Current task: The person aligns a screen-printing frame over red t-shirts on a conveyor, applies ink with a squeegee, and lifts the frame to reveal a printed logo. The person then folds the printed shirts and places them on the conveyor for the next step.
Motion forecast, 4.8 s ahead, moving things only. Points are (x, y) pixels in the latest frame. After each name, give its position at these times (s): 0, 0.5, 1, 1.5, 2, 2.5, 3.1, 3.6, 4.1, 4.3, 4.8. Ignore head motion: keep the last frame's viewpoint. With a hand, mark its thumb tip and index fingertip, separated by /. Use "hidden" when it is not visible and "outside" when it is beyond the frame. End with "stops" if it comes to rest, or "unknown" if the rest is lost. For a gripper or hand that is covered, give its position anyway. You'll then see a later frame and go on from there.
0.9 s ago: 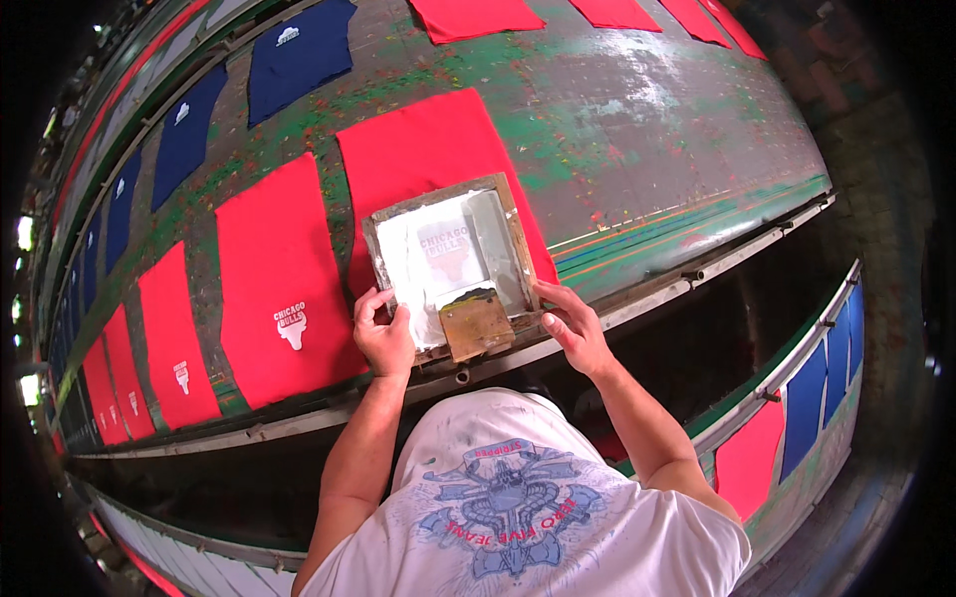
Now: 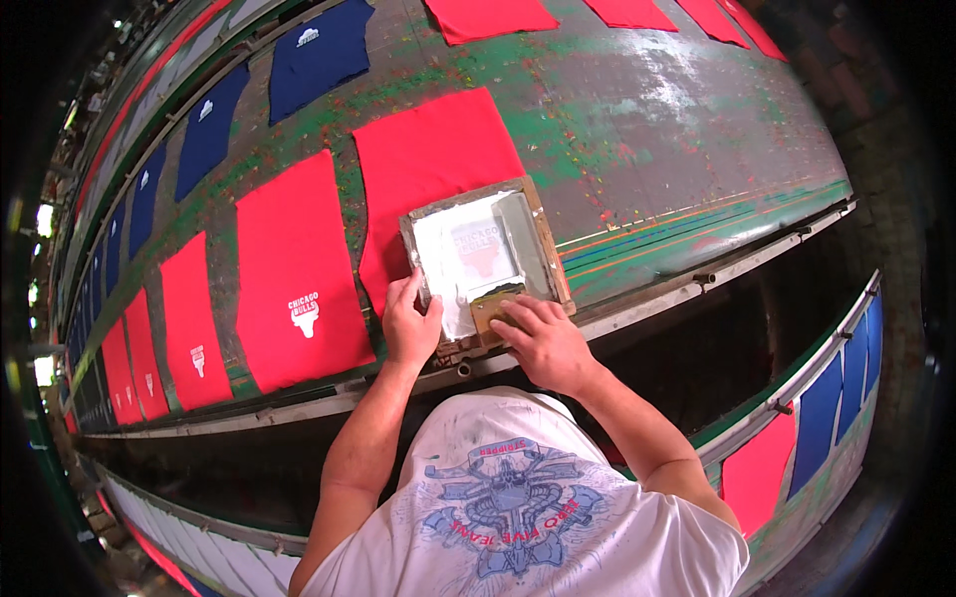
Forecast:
wooden screen-printing frame: (485, 266) (484, 265) (485, 267) (487, 262) (487, 263) (487, 266) (489, 266) (490, 268) (445, 253) (342, 255) (270, 273)
wooden squeegee: (497, 313) (532, 234) (489, 220) (495, 283) (470, 221) (474, 241) (501, 318) (507, 320) (474, 316) (378, 323) (307, 330)
left hand: (433, 299)/(420, 272) (437, 294)/(434, 274) (444, 289)/(442, 276) (433, 287)/(433, 274) (425, 289)/(425, 276) (428, 290)/(426, 278) (440, 300)/(422, 275) (438, 304)/(422, 283) (391, 306)/(368, 293) (304, 332)/(283, 322) (250, 354)/(232, 351)
right hand: (520, 346)/(503, 317) (535, 250)/(541, 238) (491, 232)/(494, 216) (518, 296)/(487, 284) (499, 230)/(468, 221) (502, 248)/(468, 238) (517, 342)/(491, 316) (442, 186)/(477, 192) (468, 104)/(468, 116) (582, 96)/(562, 101) (579, 327)/(572, 316)

